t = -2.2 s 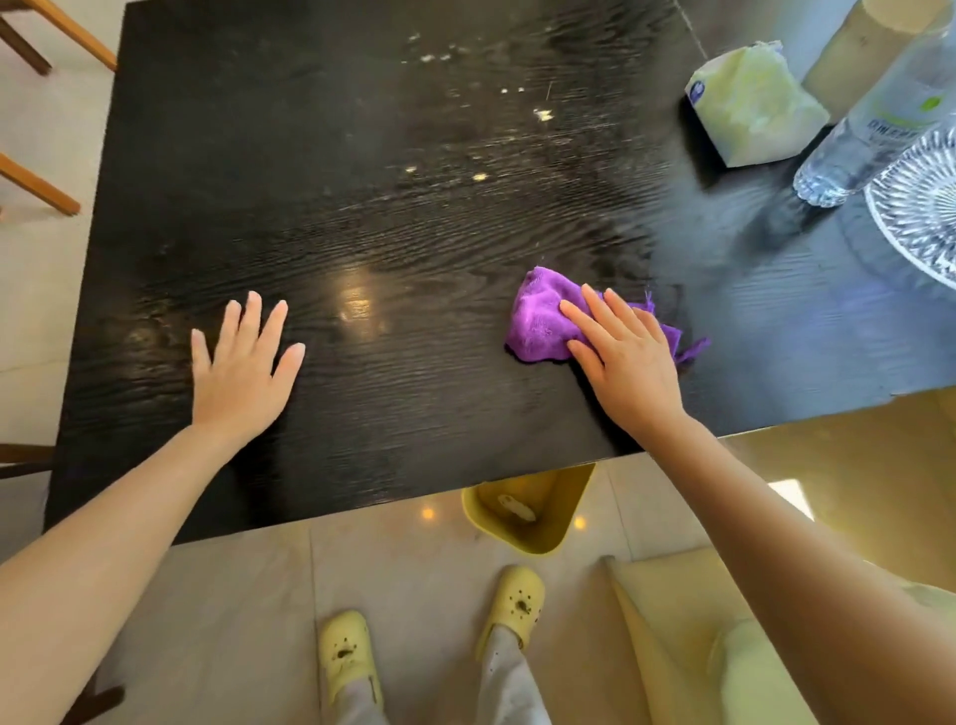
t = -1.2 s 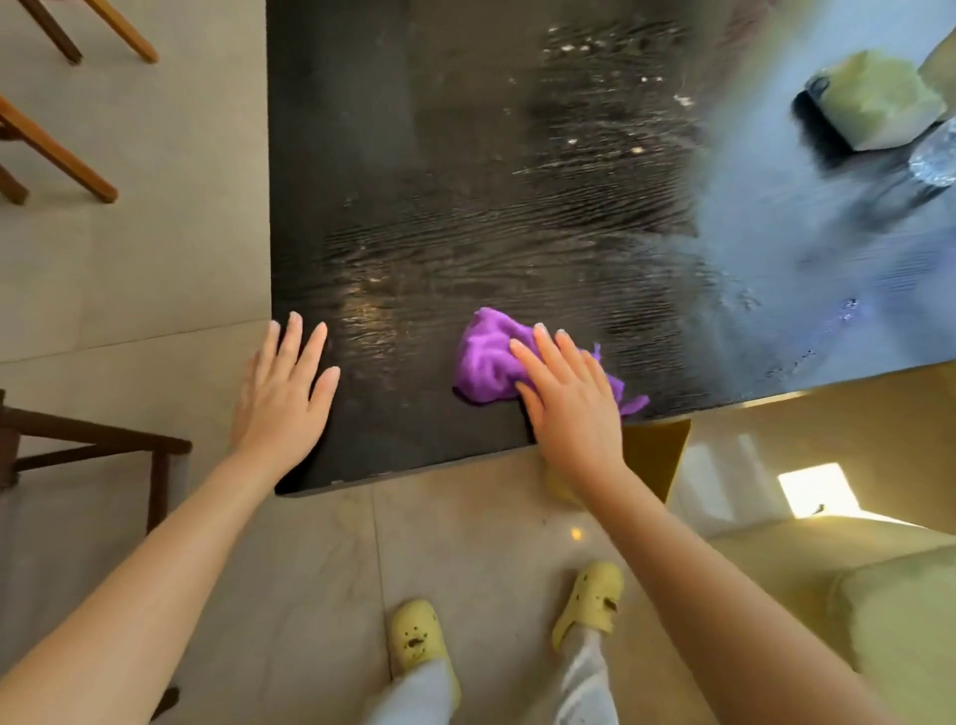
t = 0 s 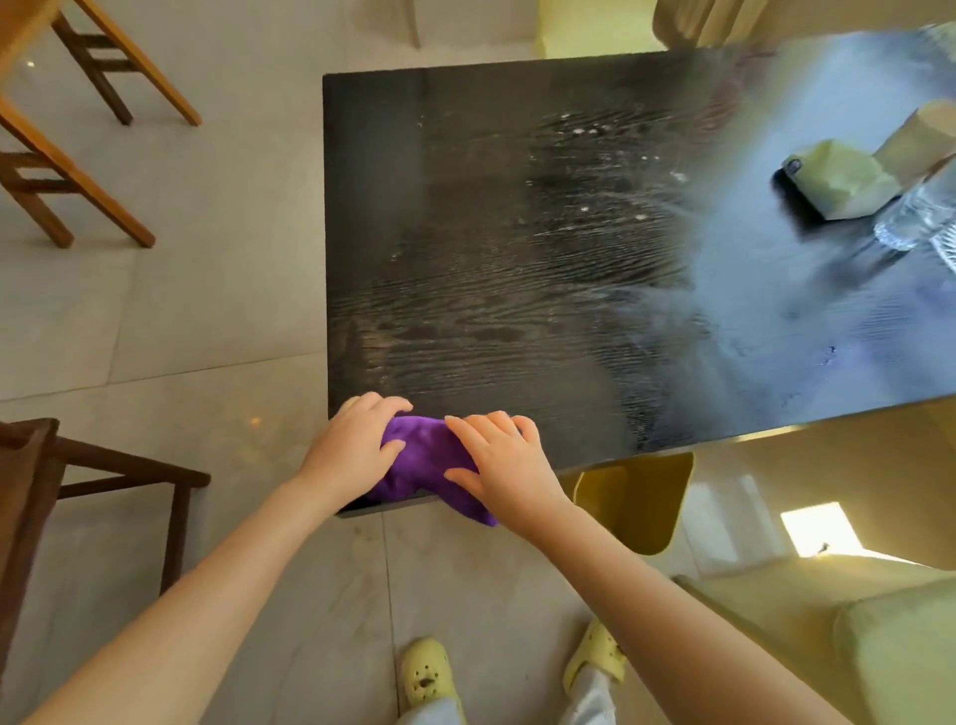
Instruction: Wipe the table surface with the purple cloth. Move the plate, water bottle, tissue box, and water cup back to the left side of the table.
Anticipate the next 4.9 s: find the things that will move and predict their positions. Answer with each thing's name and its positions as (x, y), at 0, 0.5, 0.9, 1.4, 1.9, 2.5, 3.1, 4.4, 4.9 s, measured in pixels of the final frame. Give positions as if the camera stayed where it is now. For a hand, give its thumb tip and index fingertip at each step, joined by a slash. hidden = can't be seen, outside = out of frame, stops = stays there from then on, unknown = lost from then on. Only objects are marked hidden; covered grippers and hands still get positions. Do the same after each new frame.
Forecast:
purple cloth: (426, 460) (635, 385) outside outside outside outside outside outside outside
clear glass plate: (949, 247) (949, 247) (949, 247) (949, 247) (949, 247) (949, 247) (949, 247) outside outside
left hand: (400, 435)/(410, 409) (625, 331)/(630, 330) outside outside outside outside outside outside/(939, 266) outside/(893, 251)
right hand: (445, 465)/(446, 417) (664, 373)/(653, 352) outside outside outside outside outside outside outside

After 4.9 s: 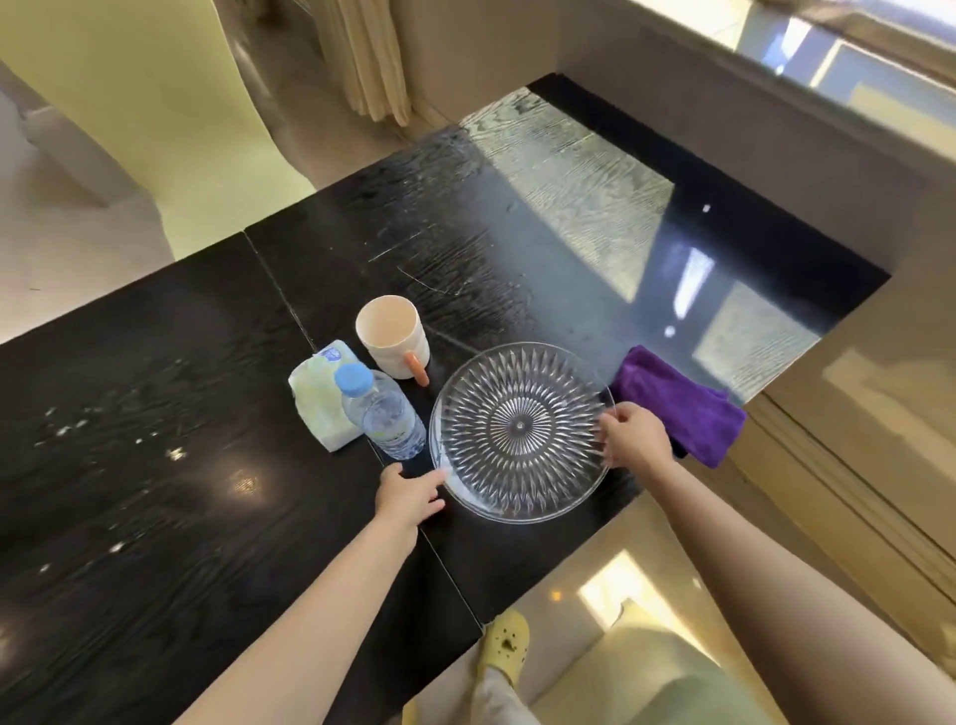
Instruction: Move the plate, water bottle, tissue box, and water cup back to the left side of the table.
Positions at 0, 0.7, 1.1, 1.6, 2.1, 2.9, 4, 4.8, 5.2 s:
clear glass plate: (521, 431) (522, 367) (388, 362) (85, 560) (6, 688) outside outside stops
water bottle with blue cap: (382, 413) (357, 418) (167, 457) outside outside outside stops
left hand: (445, 474)/(403, 464) (377, 427)/(326, 391) (171, 472)/(110, 436) outside outside outside outside (194, 497)/(206, 475) (334, 422)/(317, 385)
right hand: (602, 414)/(596, 427) (597, 300)/(591, 314) (442, 278)/(443, 285) (111, 487)/(103, 506) (36, 644)/(23, 664) outside outside (342, 453)/(367, 456) (401, 366)/(431, 365)

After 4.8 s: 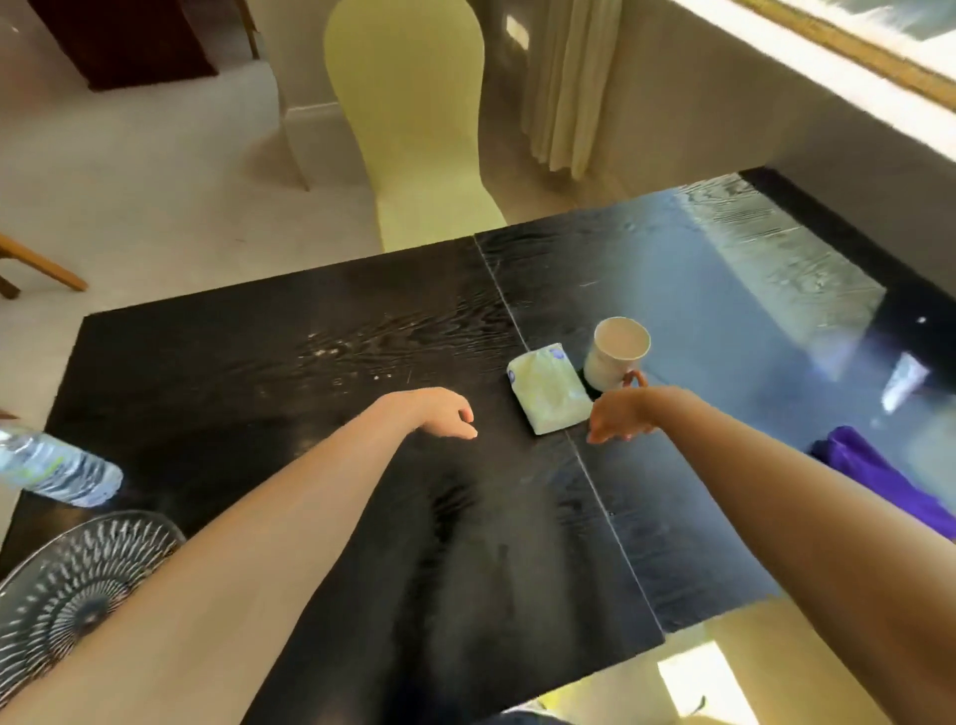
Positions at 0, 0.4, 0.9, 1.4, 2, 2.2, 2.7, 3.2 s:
pale green tissue pack: (548, 389) (552, 387) (546, 390) (535, 394) (333, 485) (269, 558) (240, 613) (280, 568)
cream mug with orange handle: (617, 353) (618, 351) (615, 347) (597, 344) (363, 372) (244, 415) (111, 460) (93, 463)
left hand: (477, 429)/(469, 417) (560, 409)/(541, 375) (521, 403)/(523, 402) (505, 404)/(505, 401) (287, 518)/(294, 513) (220, 603)/(218, 603) (174, 664)/(171, 670) (205, 608)/(193, 613)
right hand: (591, 433)/(618, 442) (632, 378)/(653, 386) (635, 369)/(639, 384) (624, 365)/(628, 390) (408, 388)/(410, 406) (302, 418)/(305, 433) (179, 454)/(188, 464) (281, 513)/(308, 504)

